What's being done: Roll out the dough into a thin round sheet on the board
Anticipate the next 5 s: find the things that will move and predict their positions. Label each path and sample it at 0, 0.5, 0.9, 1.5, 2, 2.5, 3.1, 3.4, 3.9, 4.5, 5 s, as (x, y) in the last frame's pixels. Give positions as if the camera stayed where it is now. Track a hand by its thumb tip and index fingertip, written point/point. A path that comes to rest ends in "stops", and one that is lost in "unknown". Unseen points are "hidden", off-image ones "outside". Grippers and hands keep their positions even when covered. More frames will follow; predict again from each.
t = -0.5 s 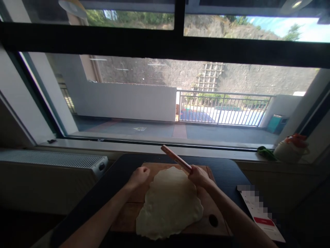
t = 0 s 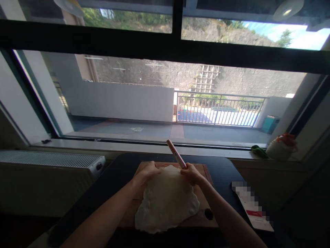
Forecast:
wooden rolling pin with red and white label: (180, 158) (179, 151) (187, 141) (187, 158) (183, 154) (187, 166) (174, 180) (175, 173) (174, 172) stops
pale sheet of dough: (167, 198) (167, 199) (170, 194) (169, 196) (167, 194) (159, 198) (160, 203) stops
left hand: (165, 172)/(160, 171) (170, 169)/(172, 168) (153, 193)/(157, 197) (163, 171)/(160, 181) (158, 172)/(153, 176) (138, 193)/(135, 194) (169, 171)/(168, 165) (169, 159)/(168, 157) stops
right hand: (180, 173)/(180, 168) (181, 167)/(181, 164) (187, 164)/(191, 160) (187, 171)/(188, 168) (188, 166)/(187, 164) (193, 174)/(196, 175) (183, 172)/(185, 171) (183, 163)/(186, 164) (184, 164)/(186, 166) (185, 160)/(187, 162) (185, 159)/(186, 160)

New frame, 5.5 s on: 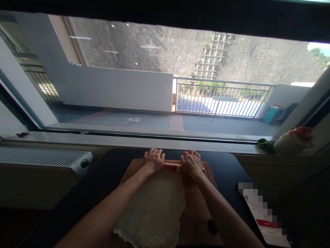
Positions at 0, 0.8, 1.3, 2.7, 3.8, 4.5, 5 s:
wooden rolling pin with red and white label: (172, 167) (172, 167) (172, 167) (169, 188) (148, 156) (194, 151) (189, 167)
pale sheet of dough: (155, 208) (155, 208) (155, 208) (155, 208) (153, 205) (164, 203) (168, 202)
left hand: (164, 154)/(163, 152) (164, 161)/(164, 158) (165, 159)/(164, 156) (147, 203)/(154, 185) (130, 206)/(130, 199) (148, 165)/(149, 159) outside/(155, 228)
right hand: (183, 155)/(184, 156) (182, 161)/(183, 162) (182, 160)/(183, 161) (188, 197)/(183, 183) (165, 168)/(165, 166) (199, 186)/(200, 180) (196, 183)/(197, 182)

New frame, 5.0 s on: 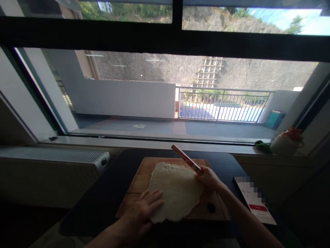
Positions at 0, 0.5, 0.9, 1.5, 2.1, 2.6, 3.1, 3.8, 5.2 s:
wooden rolling pin with red and white label: (191, 163) (192, 172) (191, 176) (192, 174) (189, 178) (184, 187) (183, 198) (173, 189) (173, 187)
pale sheet of dough: (174, 192) (171, 195) stops
left hand: (150, 228)/(165, 204) (160, 209)/(167, 201) (182, 165)/(183, 166) (186, 163)/(186, 157) (183, 170)/(184, 163) (173, 167)/(176, 165) (170, 176)/(174, 169) (162, 171)/(161, 174) (172, 171)/(173, 162)
right hand: (197, 175)/(198, 174) (204, 181)/(203, 179) (204, 181)/(204, 183) (203, 173)/(204, 168) (200, 183)/(201, 173) (200, 183)/(196, 177) (190, 188)/(186, 182) (182, 178)/(181, 180) (183, 181)/(180, 170)

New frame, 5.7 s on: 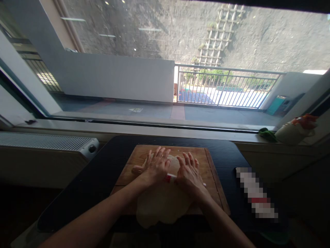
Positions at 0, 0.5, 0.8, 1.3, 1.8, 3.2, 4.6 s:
left hand: (169, 161)/(170, 151) (169, 158)/(172, 150) (168, 169)/(172, 158) (169, 168)/(172, 158) (169, 167)/(172, 154) (172, 166)/(173, 154) (174, 164)/(175, 152)
right hand: (182, 170)/(178, 158) (183, 166)/(181, 155) (178, 177)/(175, 166) (180, 174)/(177, 163) (180, 173)/(177, 162) (183, 172)/(180, 161) (183, 168)/(182, 158)

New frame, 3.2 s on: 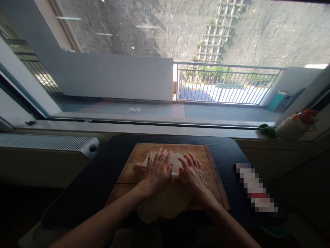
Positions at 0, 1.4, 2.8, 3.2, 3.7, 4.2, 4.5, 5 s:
wooden rolling pin with red and white label: (169, 176) (170, 173) (171, 177) (169, 172) (170, 172) (170, 172) (170, 167) (170, 168)
left hand: (171, 164)/(172, 152) (174, 162)/(175, 150) (164, 161)/(163, 148) (166, 155)/(164, 145) (166, 156)/(163, 147) (165, 157)/(164, 148) (166, 149)/(165, 141) (168, 152)/(164, 143)
right hand: (182, 169)/(179, 159) (183, 165)/(181, 156) (186, 173)/(186, 166) (186, 167)/(185, 159) (185, 166)/(185, 160) (186, 166)/(185, 160) (186, 157)/(187, 153) (186, 159)/(187, 154)

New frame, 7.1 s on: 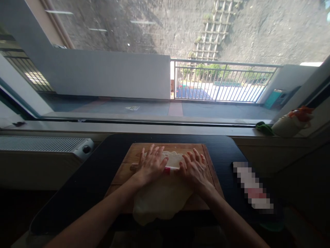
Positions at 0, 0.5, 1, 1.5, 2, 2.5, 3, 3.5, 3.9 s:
wooden rolling pin with red and white label: (167, 170) (167, 169) (168, 166) (168, 165) (168, 165) (169, 165) (168, 166) (168, 167) (169, 164)
left hand: (167, 159)/(164, 148) (167, 156)/(165, 146) (169, 154)/(168, 145) (169, 154)/(170, 146) (169, 155)/(168, 144) (170, 154)/(169, 145) (170, 156)/(168, 146) (170, 156)/(168, 147) (170, 153)/(168, 144)
right hand: (182, 163)/(183, 156) (184, 159)/(184, 155) (185, 156)/(185, 151) (185, 156)/(185, 150) (184, 157)/(184, 151) (184, 156)/(184, 153) (183, 159)/(184, 155) (182, 159)/(183, 156) (183, 155)/(184, 152)

